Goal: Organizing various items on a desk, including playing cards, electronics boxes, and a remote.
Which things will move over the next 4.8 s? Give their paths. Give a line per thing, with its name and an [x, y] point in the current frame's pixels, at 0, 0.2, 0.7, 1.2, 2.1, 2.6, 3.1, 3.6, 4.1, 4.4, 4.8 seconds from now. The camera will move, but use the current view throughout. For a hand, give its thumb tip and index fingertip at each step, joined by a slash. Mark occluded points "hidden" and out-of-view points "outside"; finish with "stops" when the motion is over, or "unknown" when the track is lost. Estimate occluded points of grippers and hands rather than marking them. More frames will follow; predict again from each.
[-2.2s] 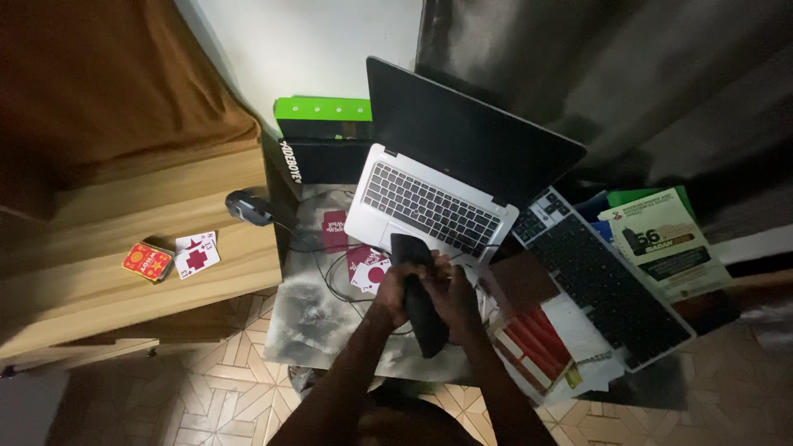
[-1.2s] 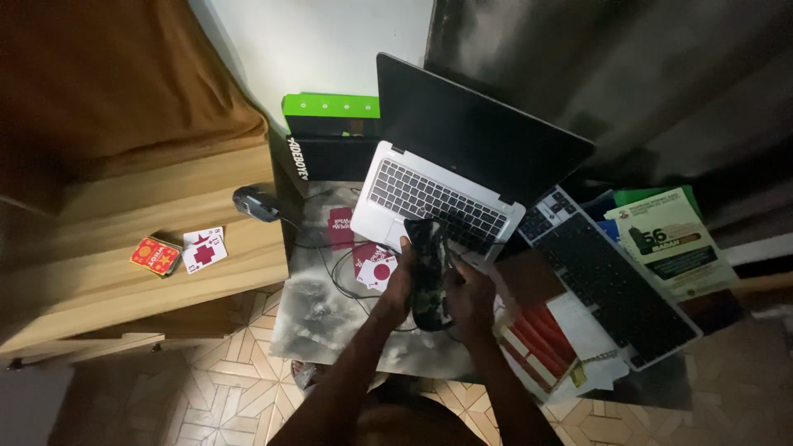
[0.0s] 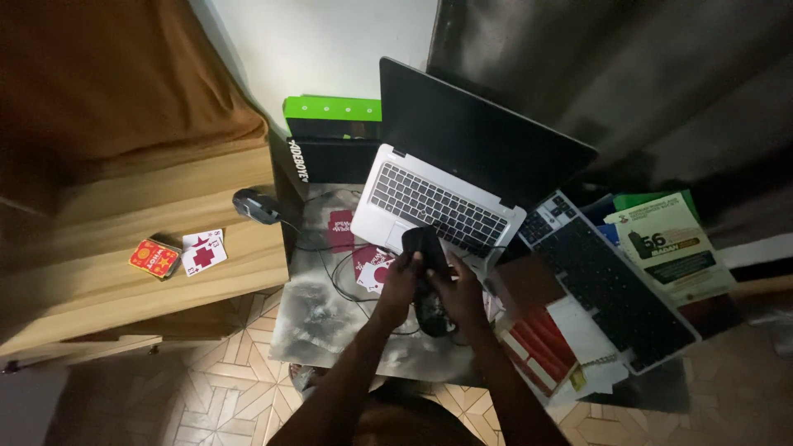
folded black cloth: [429, 280] [432, 284] [430, 276] [416, 266] [412, 266] [423, 286] [447, 302] [439, 302] [385, 246] [323, 264] [298, 269]
playing card with red circle: [378, 274] [378, 274] [378, 274] [378, 274] [378, 274] [378, 274] [378, 274] [360, 279] [341, 283] [332, 286] [287, 272]
left hand: [420, 257]/[426, 257] [426, 260]/[421, 244] [412, 246]/[417, 231] [406, 241]/[418, 241] [397, 240]/[402, 238] [400, 244]/[397, 258] [380, 278]/[364, 264] [385, 275]/[374, 260] [377, 242]/[400, 242] [294, 243]/[336, 236] [245, 247]/[279, 232]
right hand: [427, 273]/[447, 252] [437, 269]/[450, 259] [436, 270]/[443, 258] [425, 280]/[431, 251] [423, 284]/[428, 261] [425, 288]/[424, 281] [448, 279]/[441, 287] [437, 283]/[438, 289] [392, 268]/[390, 225] [346, 283]/[327, 248] [295, 269]/[291, 236]

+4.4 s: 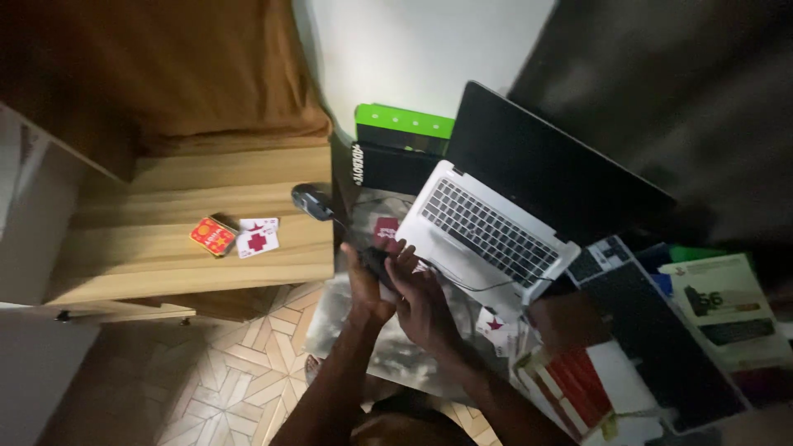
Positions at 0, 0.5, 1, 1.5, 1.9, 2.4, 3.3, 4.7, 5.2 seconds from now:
folded black cloth: [382, 269] [352, 269] [321, 272] [350, 220] [327, 222] [356, 260] [488, 303] [324, 243] [331, 303]
playing card with red circle: [389, 292] [349, 272] [311, 253] [304, 243] [311, 249] [273, 231] stops
playing card with red star: hidden [419, 291] [419, 291] [419, 291] [419, 291] [419, 291] [441, 291] hidden [303, 239]
left hand: [354, 243]/[394, 243] [303, 238]/[337, 229] [273, 210]/[303, 232] [302, 235]/[305, 234] [302, 235]/[323, 245] [274, 244]/[287, 230] [432, 301]/[434, 273] [310, 209]/[336, 207] [295, 193]/[308, 211]
right hand: [400, 291]/[390, 255] [349, 268]/[349, 235] [303, 262]/[334, 241] [339, 231]/[361, 212] [341, 249]/[334, 212] [359, 277]/[363, 245] [484, 309]/[497, 288] [341, 280]/[329, 232] [322, 284]/[331, 252]

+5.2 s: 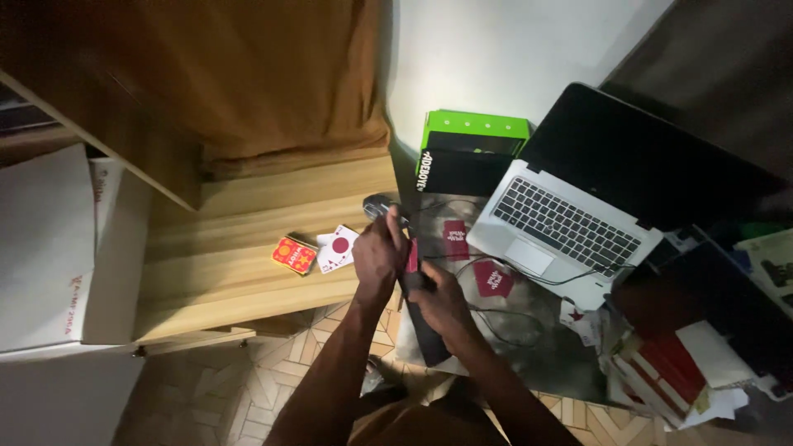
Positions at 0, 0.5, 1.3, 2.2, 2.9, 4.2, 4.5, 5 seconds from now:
folded black cloth: [421, 315] [376, 258] [416, 274] [594, 365] [624, 353] [567, 316] [506, 315] [409, 256]
playing card with red star: [411, 256] [383, 244] [352, 230] [348, 238] stops
Whot 20 playing card: hidden hidden hidden hidden [586, 304] [585, 287] [491, 271] [413, 253]
left hand: [387, 210]/[393, 226] [376, 231]/[380, 245] [339, 242]/[345, 238] [542, 311]/[544, 306] [576, 328]/[566, 324] [539, 278]/[538, 282] [465, 260]/[465, 277] [413, 253]/[413, 247]
right hand: [412, 297]/[410, 264] [404, 288]/[386, 244] [433, 299]/[421, 262] [598, 349]/[611, 338] [628, 352]/[627, 350] [567, 314]/[559, 298] [505, 312]/[494, 299] [430, 291]/[421, 254]

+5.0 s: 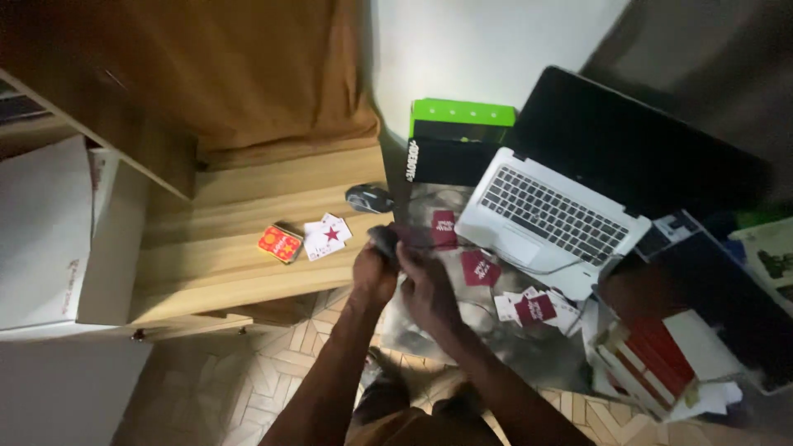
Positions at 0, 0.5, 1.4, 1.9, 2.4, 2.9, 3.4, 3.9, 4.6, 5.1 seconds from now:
folded black cloth: [388, 247] [405, 283] [577, 336] [548, 316] [533, 303] [541, 306] [524, 290] [453, 232] [398, 244] [449, 253]
Whot 20 playing card: [395, 245] [329, 229] [318, 234] [318, 234] [318, 234] [318, 234] [318, 234] [318, 234] [318, 234] hidden
Whot 20 playing card: hidden hidden hidden hidden [495, 301] [497, 289] [506, 257] [457, 252] [384, 211] [332, 225]
left hand: [396, 245]/[397, 239] [348, 243]/[344, 223] [526, 309]/[523, 298] [493, 293]/[500, 289] [465, 267]/[459, 271] [480, 295]/[478, 268] [487, 270]/[493, 267] [442, 244]/[452, 238] [360, 234]/[363, 230] [334, 218]/[314, 208]
right hand: [409, 282]/[399, 245] [414, 301]/[408, 275] [575, 331]/[581, 324] [547, 310]/[547, 298] [532, 299]/[537, 284] [540, 306]/[548, 292] [523, 287]/[520, 277] [470, 249]/[463, 214] [406, 266]/[410, 241] [452, 269]/[458, 246]

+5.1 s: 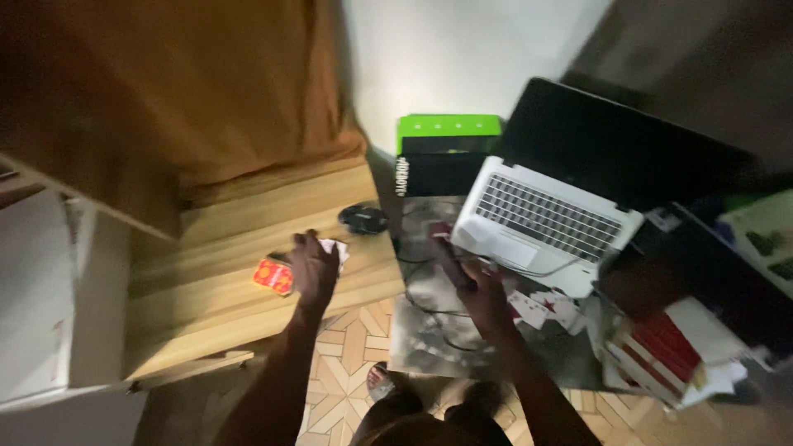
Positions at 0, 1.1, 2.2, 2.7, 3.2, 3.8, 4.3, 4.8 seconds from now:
folded black cloth: [454, 269] [561, 307] [414, 259] [435, 301] [571, 296] [566, 293] [498, 292] [415, 247]
playing card with red triangle: hidden [522, 277] [410, 227] [331, 253] [315, 256] stops
playing card with red star: hidden [508, 304] [508, 304] [508, 304] [503, 287] [497, 265] hidden hidden
left hand: [333, 245]/[312, 238] [512, 275]/[499, 278] [412, 240]/[415, 222] [327, 230]/[309, 230] [502, 304]/[497, 278] [493, 287]/[499, 275] [461, 237]/[468, 254] [389, 233]/[400, 226]
right hand: [459, 285]/[462, 260] [561, 318]/[564, 295] [445, 289]/[426, 248] [456, 318]/[432, 289] [585, 319]/[573, 291] [576, 306]/[569, 286] [502, 304]/[496, 276] [439, 282]/[424, 240]

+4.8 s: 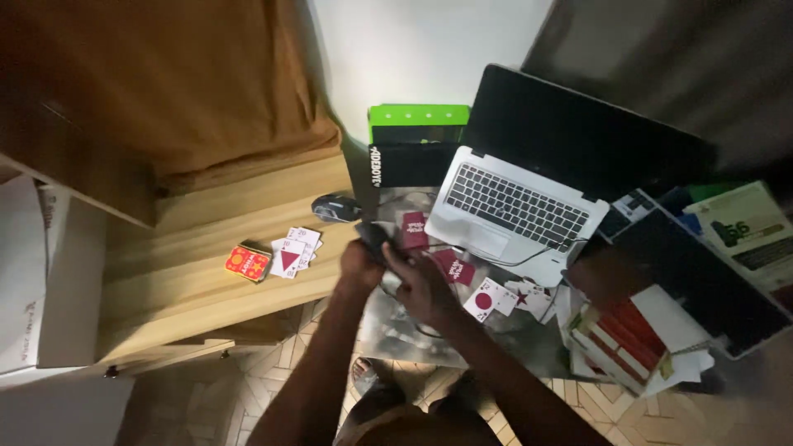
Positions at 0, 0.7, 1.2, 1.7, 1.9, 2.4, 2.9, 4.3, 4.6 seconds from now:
folded black cloth: [380, 247] [476, 296] [527, 310] [468, 258] [440, 264] [394, 299] [397, 241] [439, 200] [439, 201]
playing card with red circle: [483, 300] [485, 295] [487, 292] [442, 277] [424, 271] [375, 256] [370, 248] hidden [451, 181]
left hand: [362, 233]/[374, 226] [401, 270]/[400, 264] [480, 290]/[472, 276] [446, 240]/[468, 225] [387, 236]/[417, 223] [321, 236]/[352, 231] [316, 207]/[353, 219] [419, 177]/[449, 179] [399, 171]/[443, 171]
right hand: [404, 282]/[388, 240] [482, 319]/[478, 291] [537, 336]/[534, 305] [495, 298]/[484, 255] [468, 305]/[452, 259] [409, 319]/[390, 280] [379, 249]/[388, 247] [453, 249]/[450, 187] [447, 245]/[442, 185]

